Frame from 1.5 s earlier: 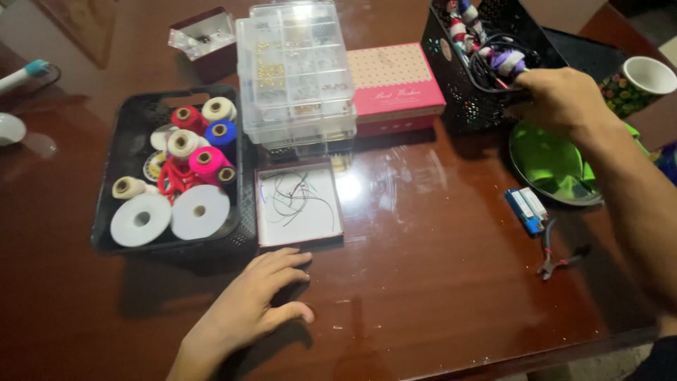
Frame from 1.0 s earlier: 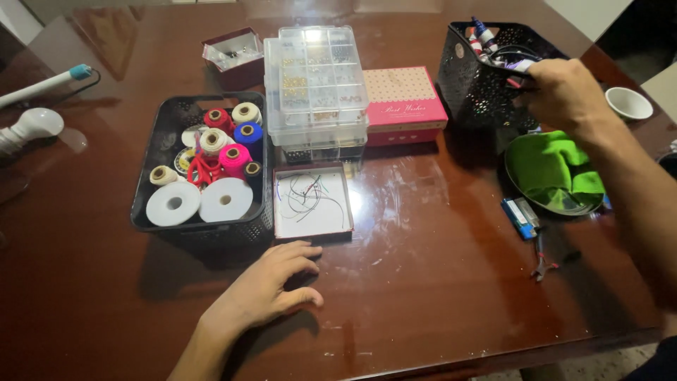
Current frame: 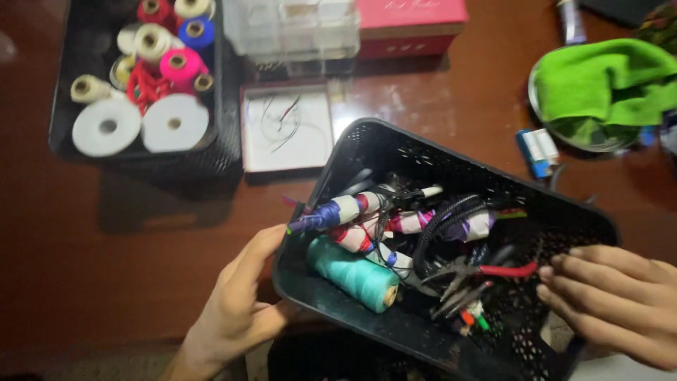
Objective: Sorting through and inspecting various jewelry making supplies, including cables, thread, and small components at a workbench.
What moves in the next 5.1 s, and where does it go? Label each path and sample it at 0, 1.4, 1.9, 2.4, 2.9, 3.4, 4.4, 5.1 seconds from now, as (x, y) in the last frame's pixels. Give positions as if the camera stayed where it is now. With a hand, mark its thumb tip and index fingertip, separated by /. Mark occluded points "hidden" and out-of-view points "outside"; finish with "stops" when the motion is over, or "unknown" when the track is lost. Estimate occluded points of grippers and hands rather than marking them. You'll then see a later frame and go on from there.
black perforated basket with cords, teal thread and pliers: (444, 259) (370, 261) (368, 256) stops
black braided cord: (450, 224) (443, 210) (480, 141) (519, 67) (419, 60) (399, 33) (415, 53) (540, 50)
left hand: (312, 299)/(299, 229) (296, 337)/(247, 292) outside/(236, 299) (237, 373)/(212, 275) (340, 135)/(349, 117) outside/(276, 7) outside (559, 40)/outside
right hand: (565, 307)/(545, 290) (481, 199)/(450, 190) unknown

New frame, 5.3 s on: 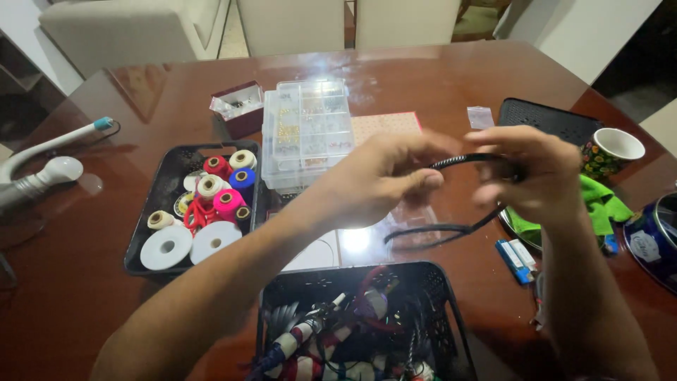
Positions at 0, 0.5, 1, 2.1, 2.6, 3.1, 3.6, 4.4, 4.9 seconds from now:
black braided cord: (476, 175) (460, 143) (458, 144) (423, 156) (441, 180) (454, 175) (442, 129) (474, 173) (481, 110)
left hand: (441, 178)/(454, 166) (459, 121)/(470, 87) (452, 106)/(469, 88) (437, 105)/(443, 103) (393, 170)/(413, 178) (421, 186)/(383, 177) (422, 133)/(396, 136) (471, 95)/(497, 87) (474, 128)/(476, 113)
right hand: (479, 175)/(483, 145) (452, 139)/(441, 147) (438, 150)/(443, 146) (419, 181)/(422, 169) (450, 191)/(455, 177) (469, 199)/(448, 171) (520, 122)/(521, 105) (468, 113)/(454, 130) (461, 138)/(462, 162)

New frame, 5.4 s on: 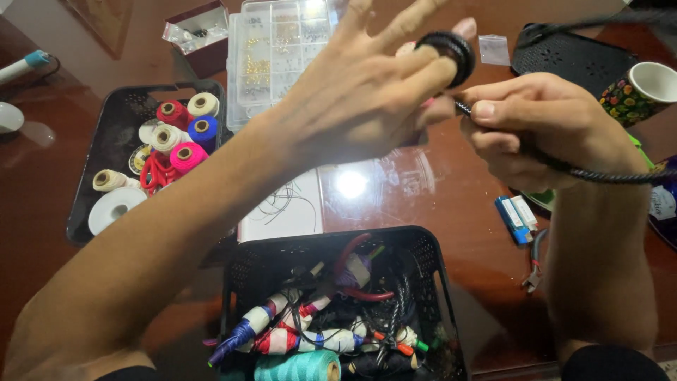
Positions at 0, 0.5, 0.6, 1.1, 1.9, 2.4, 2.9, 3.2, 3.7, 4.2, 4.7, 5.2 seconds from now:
black braided cord: (457, 79) (469, 44) (464, 49) (459, 43) (482, 75) (502, 117) (486, 24) (474, 45) (497, 80) (506, 93) (514, 64) (515, 70)
left hand: (441, 118)/(437, 68) (453, 84)/(431, 62) (453, 85)/(422, 70) (451, 17)/(474, 48) (455, 117)/(468, 74) (493, 147)/(478, 141) (437, 4)/(459, 62) outside/(457, 39) (492, 69)/(478, 112) (500, 82)/(491, 124) (496, 86)/(503, 74) (507, 91)/(519, 82)
right hand: (489, 104)/(502, 141) (558, 48)/(521, 56) (563, 34)/(551, 30) (461, 73)/(445, 43) (620, 80)/(541, 103) (591, 46)/(550, 64) (488, 55)/(492, 53) (479, 89)/(468, 78) (517, 140)/(511, 124) (517, 130)/(532, 118) (514, 113)/(532, 116) (501, 124)/(505, 114)

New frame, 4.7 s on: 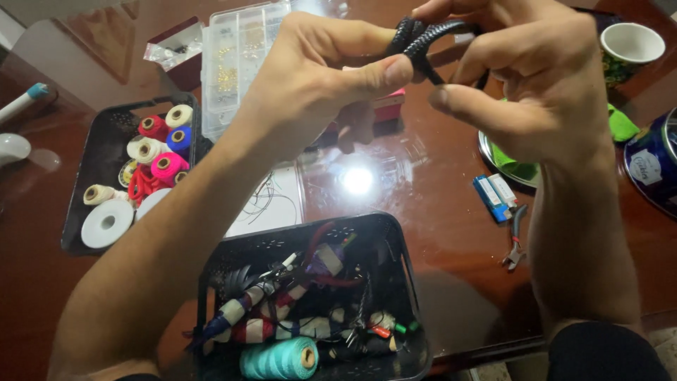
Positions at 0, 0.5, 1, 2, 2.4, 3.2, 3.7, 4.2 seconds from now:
black braided cord: (428, 44) (437, 50) (414, 48) (416, 45) (408, 39) (408, 65) (408, 74) (402, 39)
left hand: (402, 68)/(422, 56) (418, 71)/(441, 62) (401, 91)/(408, 61) (398, 86)/(391, 58) (412, 62)/(403, 55) (385, 74)/(379, 71) (404, 111)/(411, 87) (389, 57)/(387, 38)
right hand: (442, 92)/(460, 93) (438, 105)/(443, 95) (426, 98)/(431, 95) (417, 63)/(428, 40) (388, 98)/(404, 18) (372, 96)/(386, 39) (365, 101)/(388, 44) (402, 60)/(389, 26)

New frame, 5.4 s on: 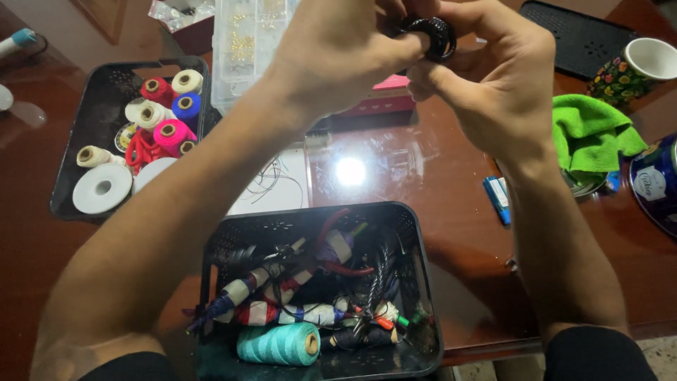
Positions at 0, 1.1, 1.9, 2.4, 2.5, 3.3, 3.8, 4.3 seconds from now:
black braided cord: (432, 38) (398, 56) (405, 54) (413, 59) (409, 67) (394, 88) (400, 64) (412, 54)
left hand: (425, 38)/(426, 20) (402, 68)/(399, 35) (416, 56)/(417, 17) (368, 46)/(389, 20) (369, 42)/(380, 28) (351, 35)/(363, 33) (355, 31)/(342, 32) (390, 72)/(392, 58)
right hand: (431, 55)/(426, 14) (410, 68)/(419, 51) (426, 62)/(426, 19) (441, 56)/(429, 27) (424, 65)/(416, 36) (399, 114)/(396, 82) (408, 78)/(411, 70) (417, 56)/(415, 52)

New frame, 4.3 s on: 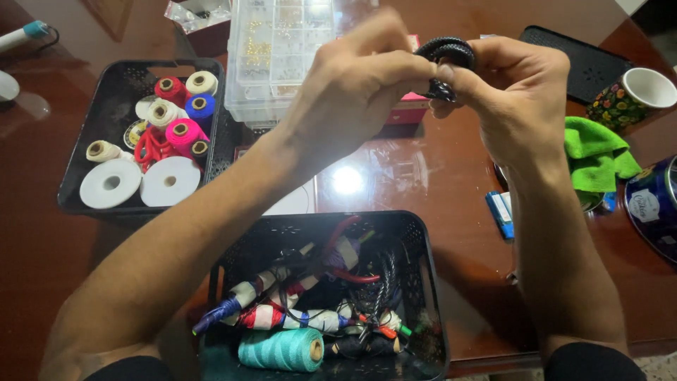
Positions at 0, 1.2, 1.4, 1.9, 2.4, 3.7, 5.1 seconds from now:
black braided cord: (444, 66) (478, 79) (465, 109) (481, 72) (477, 47) (445, 120) (435, 113)
left hand: (422, 81)/(427, 68) (458, 66)/(472, 45) (450, 101)/(451, 86) (443, 89)/(459, 56) (479, 74)/(483, 29) (397, 142)/(392, 23) (220, 204)/(225, 188)
right hand: (447, 68)/(444, 64) (495, 53)/(474, 34) (463, 77)/(459, 64) (471, 58)/(470, 59) (479, 37)/(467, 53) (470, 110)/(471, 109) unknown

